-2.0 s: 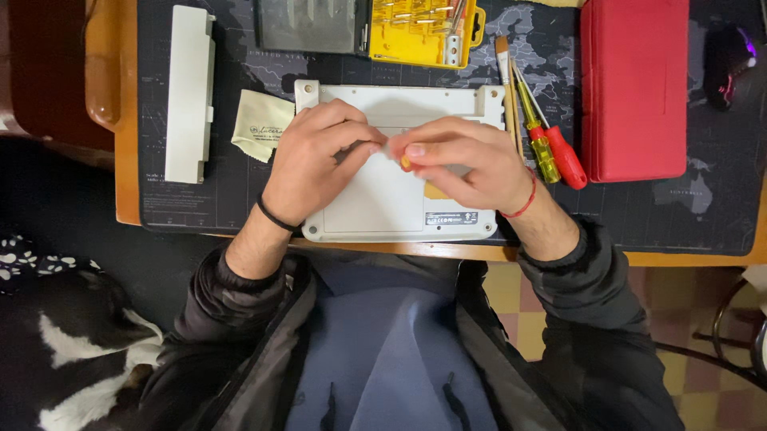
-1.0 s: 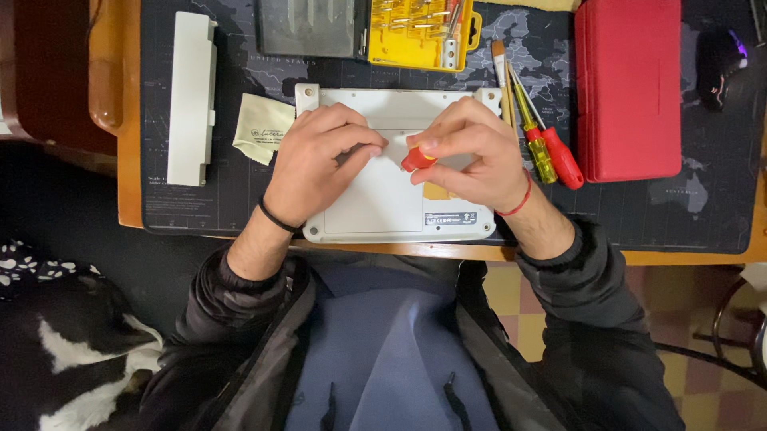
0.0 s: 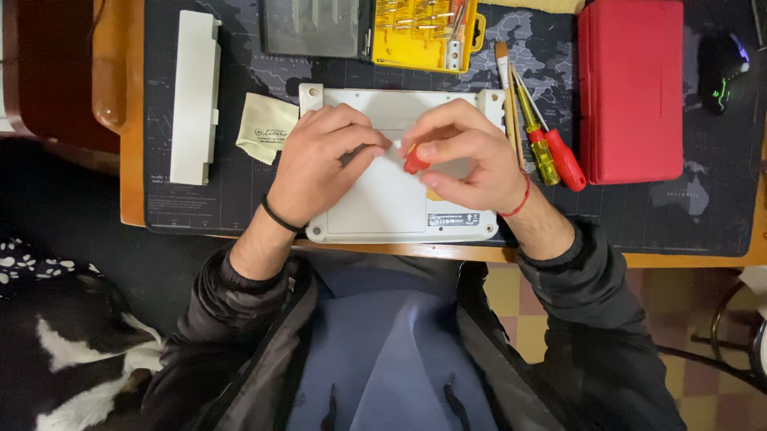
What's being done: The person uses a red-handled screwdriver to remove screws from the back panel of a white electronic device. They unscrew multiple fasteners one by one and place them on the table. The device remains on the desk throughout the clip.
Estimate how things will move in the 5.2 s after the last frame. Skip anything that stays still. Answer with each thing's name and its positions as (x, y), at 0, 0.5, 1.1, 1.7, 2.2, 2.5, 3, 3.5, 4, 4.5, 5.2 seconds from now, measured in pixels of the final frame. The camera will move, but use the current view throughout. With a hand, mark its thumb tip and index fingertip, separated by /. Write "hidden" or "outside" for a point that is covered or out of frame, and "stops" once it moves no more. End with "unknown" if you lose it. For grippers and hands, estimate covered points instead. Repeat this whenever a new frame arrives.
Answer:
right hand: (413, 182)/(420, 155) (412, 169)/(415, 145) (419, 167)/(424, 147) (422, 172)/(422, 151) (422, 160)/(426, 142) (421, 162)/(424, 147) (426, 177)/(415, 158) (420, 169)/(416, 152) (408, 177)/(418, 161) (412, 180)/(433, 152) (411, 170)/(427, 146)

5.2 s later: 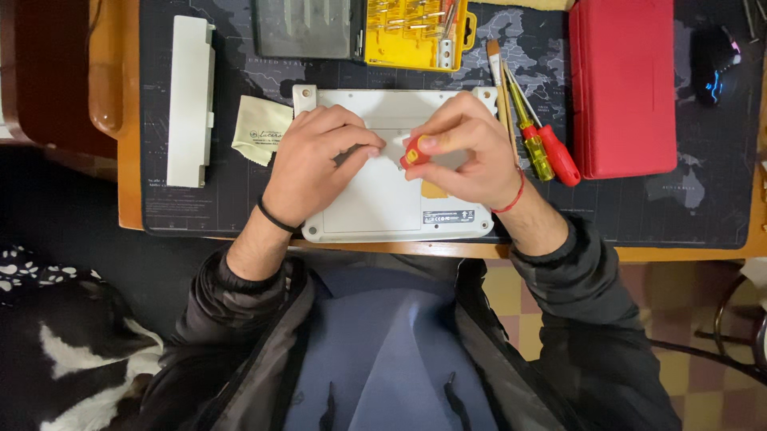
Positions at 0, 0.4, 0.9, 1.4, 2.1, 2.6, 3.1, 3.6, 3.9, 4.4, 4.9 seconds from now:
red and yellow precision screwdriver: (415, 152) (413, 155) (412, 150) (412, 154) (464, 111) (470, 88) (453, 50) outside (367, 5) (366, 7) outside
left hand: (374, 142)/(377, 145) (373, 141)/(376, 144) (374, 141)/(375, 146) (372, 141)/(377, 144) (374, 165)/(389, 173) (367, 163)/(369, 179) (293, 127)/(310, 153) (292, 128)/(317, 113) (302, 126)/(318, 112) (303, 126)/(318, 111) (299, 120)/(312, 107)
right hand: (405, 168)/(419, 144) (403, 175)/(419, 147) (408, 169)/(411, 153) (405, 161)/(416, 140) (459, 126)/(474, 75) (471, 97)/(495, 50) (444, 61)/(471, 10) outside (365, 15)/outside (363, 17)/outside outside

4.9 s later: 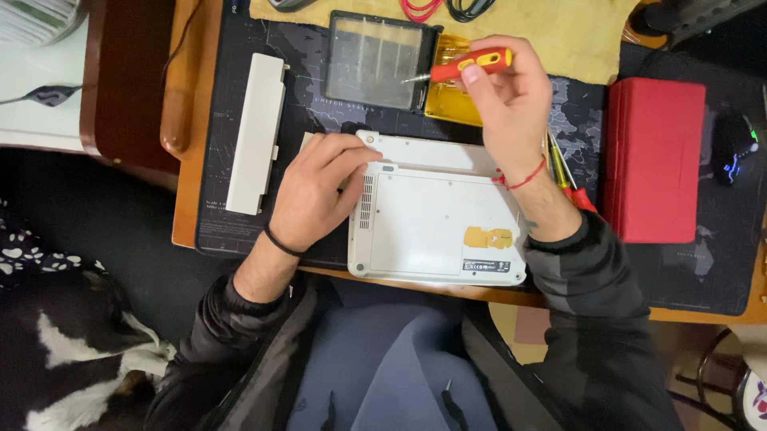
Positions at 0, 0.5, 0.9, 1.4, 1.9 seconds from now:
red and yellow precision screwdriver: (465, 67) (518, 151) (530, 175) (559, 179) (573, 181)
left hand: (364, 165)/(379, 155) (412, 191)/(414, 179) (461, 204)/(474, 189) (468, 201)/(472, 200) (494, 177)/(489, 181)
right hand: (468, 66)/(475, 50) (530, 146)/(527, 133) (536, 176)/(532, 154) (566, 179)/(567, 161) (572, 183)/(581, 166)

